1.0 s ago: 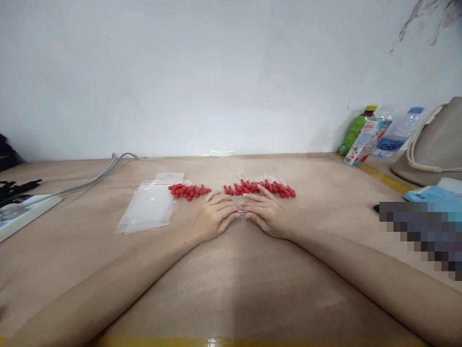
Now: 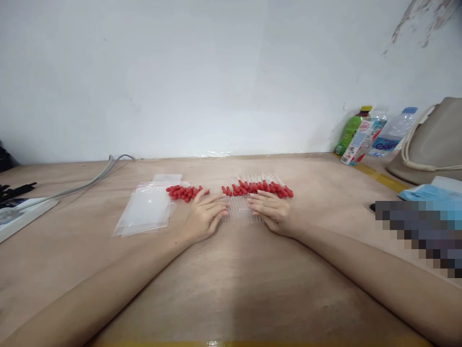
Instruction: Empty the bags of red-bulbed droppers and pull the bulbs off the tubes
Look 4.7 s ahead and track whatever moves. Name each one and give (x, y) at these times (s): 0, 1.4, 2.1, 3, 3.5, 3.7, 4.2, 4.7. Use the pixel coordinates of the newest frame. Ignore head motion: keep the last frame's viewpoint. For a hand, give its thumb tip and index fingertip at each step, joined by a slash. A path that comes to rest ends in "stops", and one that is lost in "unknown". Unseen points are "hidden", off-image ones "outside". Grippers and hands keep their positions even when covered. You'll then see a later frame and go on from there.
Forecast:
clear dropper tube: (255, 212) (257, 202) hidden hidden hidden hidden hidden hidden
red dropper bulb: (224, 190) (224, 190) hidden (230, 209) (234, 212) (236, 214) (234, 218) (221, 210)
clear dropper tube: hidden hidden hidden (247, 209) (247, 213) (246, 214) (247, 218) (265, 206)
left hand: (228, 212)/(232, 212) (213, 188)/(212, 189) (234, 185)/(228, 190) (230, 214)/(232, 203) (240, 216)/(242, 211) (240, 217)/(243, 214) (238, 218)/(241, 218) (224, 208)/(226, 209)
right hand: (256, 213)/(247, 209) (259, 203)/(259, 206) (251, 204)/(254, 202) (250, 210)/(246, 207) (246, 214)/(239, 211) (248, 216)/(241, 216) (251, 218)/(245, 220) (263, 207)/(256, 204)

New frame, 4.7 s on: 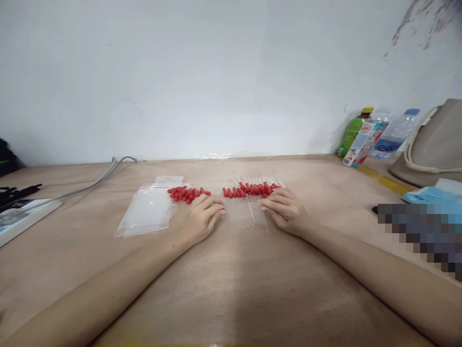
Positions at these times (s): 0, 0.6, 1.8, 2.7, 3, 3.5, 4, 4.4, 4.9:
red dropper bulb: (224, 192) (224, 192) hidden (232, 209) (231, 213) (235, 213) (234, 219) (233, 222) (184, 170)
clear dropper tube: hidden hidden hidden (248, 210) (247, 213) (247, 215) (246, 219) (247, 221) (255, 200)
left hand: (225, 210)/(227, 211) (199, 186)/(200, 187) (227, 188)/(225, 188) (227, 212)/(231, 211) (233, 215)/(237, 207) (237, 217)/(239, 215) (236, 221)/(239, 221) (234, 223)/(238, 223) (184, 176)/(188, 171)
right hand: (264, 209)/(257, 206) (271, 202)/(266, 202) (253, 211)/(254, 209) (249, 216)/(244, 201) (248, 214)/(244, 214) (244, 214)/(241, 216) (248, 220)/(242, 222) (252, 221)/(243, 223) (258, 202)/(252, 197)

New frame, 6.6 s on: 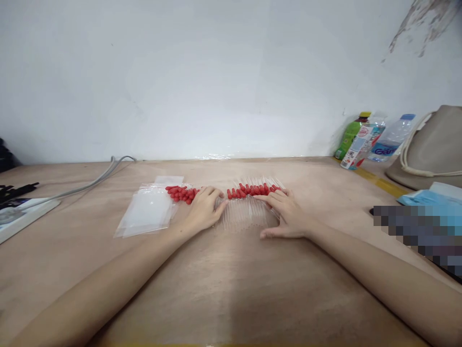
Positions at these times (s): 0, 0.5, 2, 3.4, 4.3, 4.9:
red dropper bulb: (229, 193) hidden (233, 211) (168, 181) hidden hidden
clear dropper tube: hidden hidden (245, 213) (256, 196) hidden hidden
left hand: (227, 200)/(224, 200) (233, 189)/(226, 196) (234, 214)/(236, 211) (171, 177)/(176, 175) (212, 214)/(209, 207) (223, 224)/(225, 208)
right hand: (261, 234)/(255, 200) (265, 232)/(258, 197) (243, 215)/(240, 211) (263, 202)/(255, 195) (263, 208)/(258, 207) (246, 219)/(251, 212)

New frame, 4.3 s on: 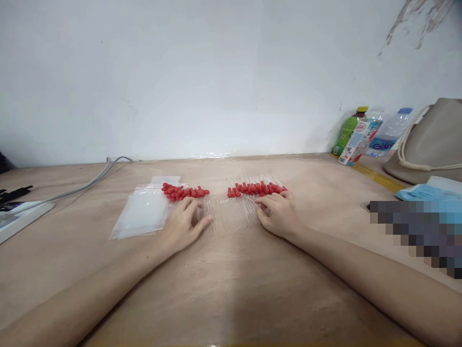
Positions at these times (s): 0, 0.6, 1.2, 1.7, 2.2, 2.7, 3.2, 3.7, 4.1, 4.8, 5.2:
red dropper bulb: (230, 192) (230, 192) (232, 191) (217, 196) (226, 211) (229, 218) (230, 223) (229, 224) (200, 189) hidden hidden
clear dropper tube: hidden hidden hidden (231, 185) (242, 213) (241, 218) (242, 223) (241, 224) (254, 201) (254, 206) hidden
left hand: (209, 213)/(205, 206) (220, 223)/(222, 207) (244, 192)/(234, 196) (214, 200)/(213, 199) (222, 213)/(224, 206) (232, 220)/(234, 216) (232, 225)/(235, 223) (228, 226)/(233, 225) (198, 192)/(204, 191) (205, 183)/(200, 187) (232, 189)/(224, 194)
right hand: (260, 206)/(256, 205) (243, 218)/(248, 211) (262, 191)/(263, 203) (256, 199)/(257, 182) (243, 215)/(240, 211) (239, 221)/(235, 214) (243, 224)/(238, 225) (247, 227)/(240, 224) (256, 203)/(248, 197) (255, 205)/(253, 208) (245, 224)/(247, 203)

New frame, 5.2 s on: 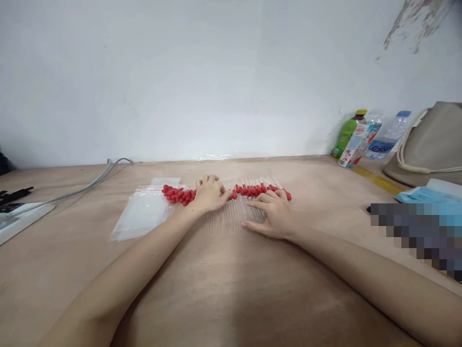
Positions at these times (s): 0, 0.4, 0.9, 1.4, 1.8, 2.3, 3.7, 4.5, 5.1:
red dropper bulb: hidden hidden hidden (219, 206) (228, 216) (231, 221) (230, 228) (175, 176) hidden
clear dropper tube: hidden hidden hidden (237, 202) (244, 217) (242, 222) (241, 228) (244, 205) (237, 210)
left hand: (232, 191)/(224, 196) (231, 192)/(226, 198) (228, 189)/(223, 195) (215, 210)/(213, 209) (222, 221)/(224, 219) (232, 224)/(233, 219) (230, 228)/(234, 230) (177, 177)/(181, 168) (193, 186)/(193, 191)
right hand: (245, 226)/(247, 205) (265, 245)/(248, 205) (257, 224)/(255, 200) (252, 214)/(251, 193) (245, 222)/(241, 214) (240, 226)/(235, 217) (247, 232)/(239, 229) (245, 206)/(239, 207) (229, 223)/(237, 218)

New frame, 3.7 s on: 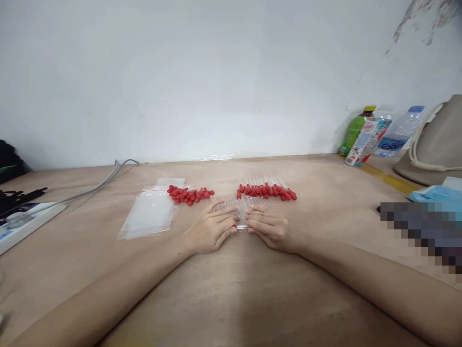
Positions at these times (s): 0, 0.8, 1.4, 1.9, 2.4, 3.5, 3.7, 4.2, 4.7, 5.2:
red dropper bulb: (235, 227) (180, 176) hidden hidden hidden hidden hidden hidden hidden hidden
clear dropper tube: (245, 227) (249, 205) (242, 209) hidden hidden hidden hidden hidden hidden hidden
red dropper bulb: (239, 195) (239, 195) (239, 195) (239, 195) (239, 195) (225, 215) (229, 219) (236, 224) (235, 228) (231, 232)
clear dropper tube: hidden hidden hidden hidden hidden (241, 212) (244, 219) (246, 223) (245, 227) (244, 230)
left hand: (235, 228)/(239, 230) (182, 177)/(185, 168) (197, 186)/(198, 191) (192, 184)/(195, 186) (231, 188)/(226, 189) (220, 220)/(222, 221) (224, 224)/(227, 224) (237, 225)/(240, 220) (236, 229)/(240, 229) (234, 231)/(238, 231)
right hand: (252, 232)/(244, 228) (249, 205)/(244, 206) (233, 223)/(241, 217) (237, 221)/(241, 211) (264, 208)/(263, 209) (250, 223)/(243, 207) (249, 219)/(243, 212) (246, 226)/(240, 218) (247, 230)/(241, 228) (253, 233)/(244, 231)

